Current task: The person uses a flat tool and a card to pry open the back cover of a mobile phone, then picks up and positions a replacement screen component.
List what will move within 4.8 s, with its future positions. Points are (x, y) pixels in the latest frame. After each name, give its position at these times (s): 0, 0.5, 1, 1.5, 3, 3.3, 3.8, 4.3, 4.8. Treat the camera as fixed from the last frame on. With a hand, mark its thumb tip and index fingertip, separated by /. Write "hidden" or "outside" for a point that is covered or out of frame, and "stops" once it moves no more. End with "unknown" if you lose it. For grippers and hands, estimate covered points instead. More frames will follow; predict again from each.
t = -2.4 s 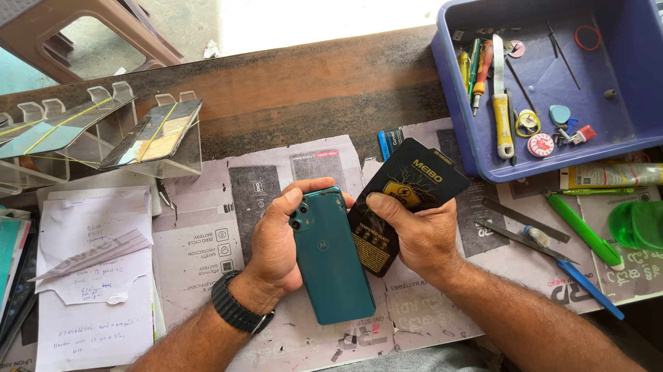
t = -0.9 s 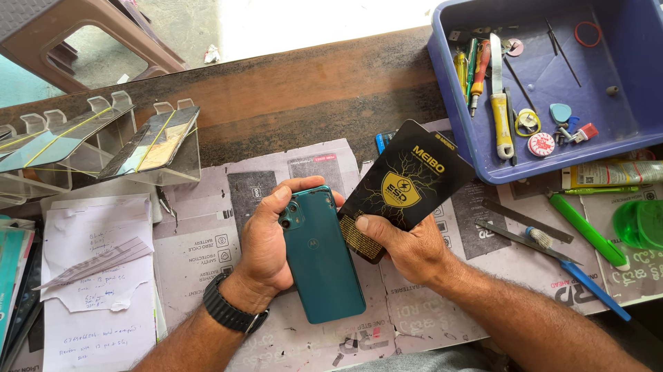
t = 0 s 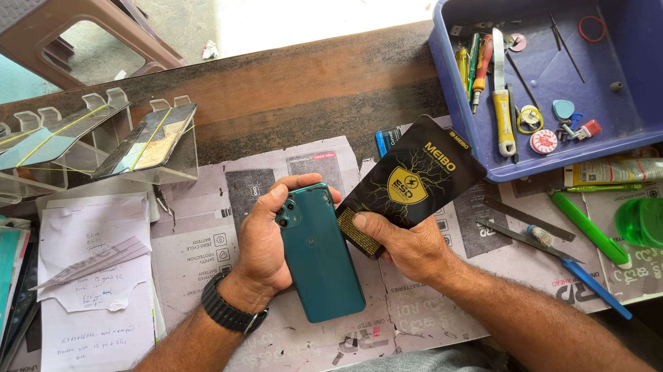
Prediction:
black and yellow MEIBO card: (406, 187) (406, 191) (406, 189) (397, 174) (398, 175) (387, 184) (380, 187) (386, 177) (392, 173)
right hand: (360, 219)/(360, 220) (359, 217)/(358, 219) (359, 217)/(359, 219) (363, 227)/(354, 211) (357, 224)/(353, 212) (351, 232)/(344, 215) (348, 239)/(340, 210) (357, 217)/(345, 203) (361, 212)/(350, 203)

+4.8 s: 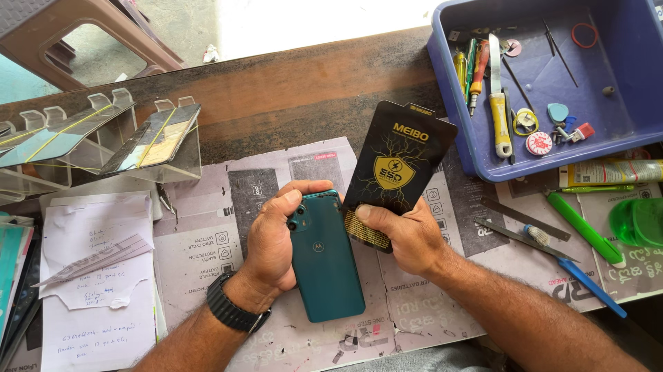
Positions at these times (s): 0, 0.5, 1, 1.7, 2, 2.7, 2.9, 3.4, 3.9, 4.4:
black and yellow MEIBO card: (394, 175) (384, 182) (381, 187) (398, 171) (398, 172) (397, 172) (397, 173) (396, 171) (400, 169) (407, 166)
left hand: (294, 195)/(326, 188) (293, 193)/(324, 186) (291, 193)/(322, 185) (300, 198)/(333, 192) (300, 196)/(332, 192) (300, 196)/(335, 194) (303, 197)/(336, 195) (306, 200)/(343, 201) (302, 207)/(355, 208) (288, 190)/(343, 208)
right hand: (362, 212)/(352, 204) (354, 221)/(343, 209) (352, 225)/(342, 213) (365, 210)/(355, 203) (364, 210)/(355, 200) (362, 213)/(355, 202) (365, 213)/(356, 202) (371, 218)/(360, 206) (382, 221)/(372, 206) (376, 209)/(368, 199)

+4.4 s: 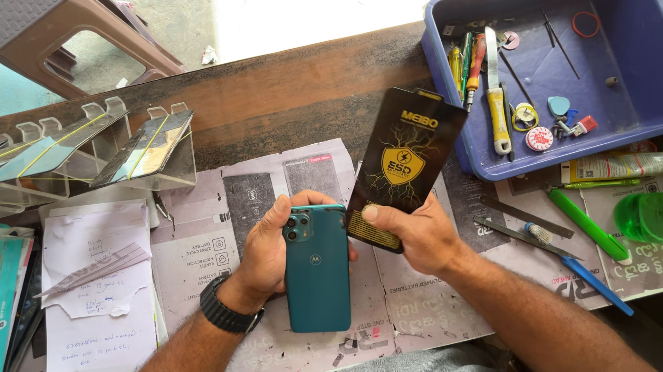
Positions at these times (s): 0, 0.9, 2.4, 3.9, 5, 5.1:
black and yellow MEIBO card: (402, 167) (404, 179) (391, 178) (405, 176) (410, 184) (410, 184)
left hand: (282, 194)/(337, 211) (291, 198)/(341, 209) (301, 205)/(345, 227) (297, 194)/(344, 211) stops
right hand: (371, 211)/(363, 201) (362, 216)/(353, 215) stops

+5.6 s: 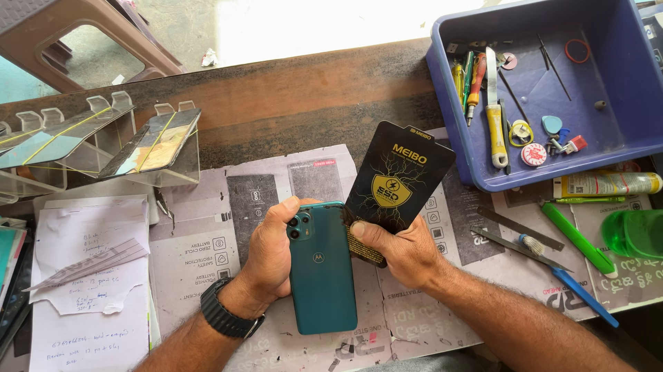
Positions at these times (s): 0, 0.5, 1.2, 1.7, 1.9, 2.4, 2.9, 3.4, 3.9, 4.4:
teal Motorola phone: (322, 269) (323, 272) (326, 278) (322, 280) (320, 282) (320, 278) (319, 288) (319, 294) stops
black and yellow MEIBO card: (393, 192) (395, 189) (404, 186) (395, 192) (395, 193) (384, 197) (390, 190) (388, 202) (384, 205) (375, 195)
left hand: (291, 201)/(328, 212) (293, 208)/(335, 221) (301, 209)/(344, 227) (303, 210)/(345, 230) (304, 210)/(349, 233) (299, 205)/(337, 225) (310, 218)/(354, 243) (318, 221)/(357, 253) (320, 223)/(358, 254) (320, 211)/(359, 257)
right hand: (358, 229)/(350, 222) (360, 225)/(350, 222) (367, 221)/(358, 214) (366, 229)/(356, 220) (367, 230)/(358, 220) (360, 243)/(348, 228) (374, 233)/(362, 222) (369, 236)/(357, 230) (368, 238)/(358, 231) (369, 253)/(364, 236)

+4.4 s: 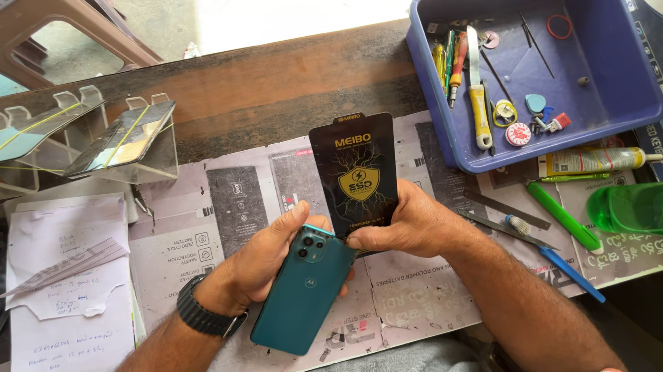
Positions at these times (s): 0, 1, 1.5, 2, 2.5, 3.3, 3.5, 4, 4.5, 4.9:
teal Motorola phone: (304, 290) (298, 262) (296, 286) (298, 277) (273, 219) (250, 248) (255, 250) (257, 245) (252, 243) (248, 248)
black and yellow MEIBO card: (358, 183) (366, 179) (358, 186) (364, 174) (397, 149) (395, 225) (388, 223) (386, 209) stops
left hand: (302, 201)/(344, 247) (274, 189)/(321, 213) (299, 207)/(338, 243) (283, 193)/(339, 230) (272, 213)/(308, 165) (218, 258)/(266, 191) (232, 256)/(261, 196) (258, 248)/(264, 194) (253, 250)/(263, 196) (260, 252)/(262, 197)
right hand: (354, 243)/(348, 226) (352, 209)/(333, 207) (354, 213)/(339, 205) (357, 232)/(348, 207) (365, 185)/(365, 168) (355, 264)/(350, 250) (350, 257)/(343, 251) (351, 234)/(348, 235) (351, 238)/(347, 235) (348, 246)/(346, 235)

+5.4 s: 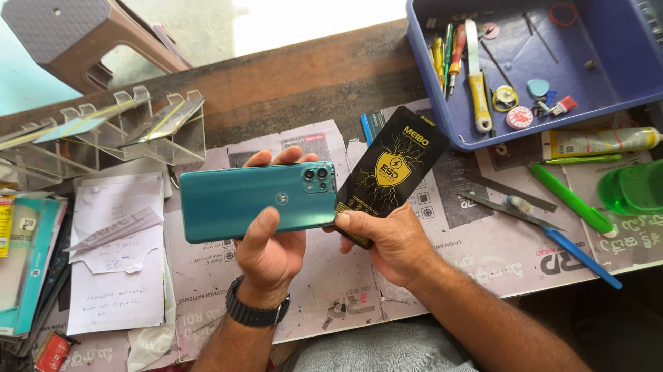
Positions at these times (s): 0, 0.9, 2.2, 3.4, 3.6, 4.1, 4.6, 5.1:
teal Motorola phone: (259, 202) (287, 257) (283, 254) (283, 264) (282, 263) (283, 260) stops
black and yellow MEIBO card: (392, 175) (372, 185) (376, 173) (374, 184) (373, 183) (379, 179) (385, 180) (385, 176)
left hand: (272, 212)/(269, 156) (293, 210)/(334, 246) (290, 204)/(330, 235) (301, 213)/(330, 255) (302, 213)/(329, 257) (299, 207)/(330, 248) (296, 209)/(331, 250) (293, 202)/(327, 245)
right hand: (341, 217)/(341, 203) (348, 236)/(344, 226) (354, 217)/(347, 205) (356, 221)/(347, 211) (354, 219)/(347, 210) (352, 213)/(346, 198) (357, 232)/(352, 219) (353, 220)/(348, 204)

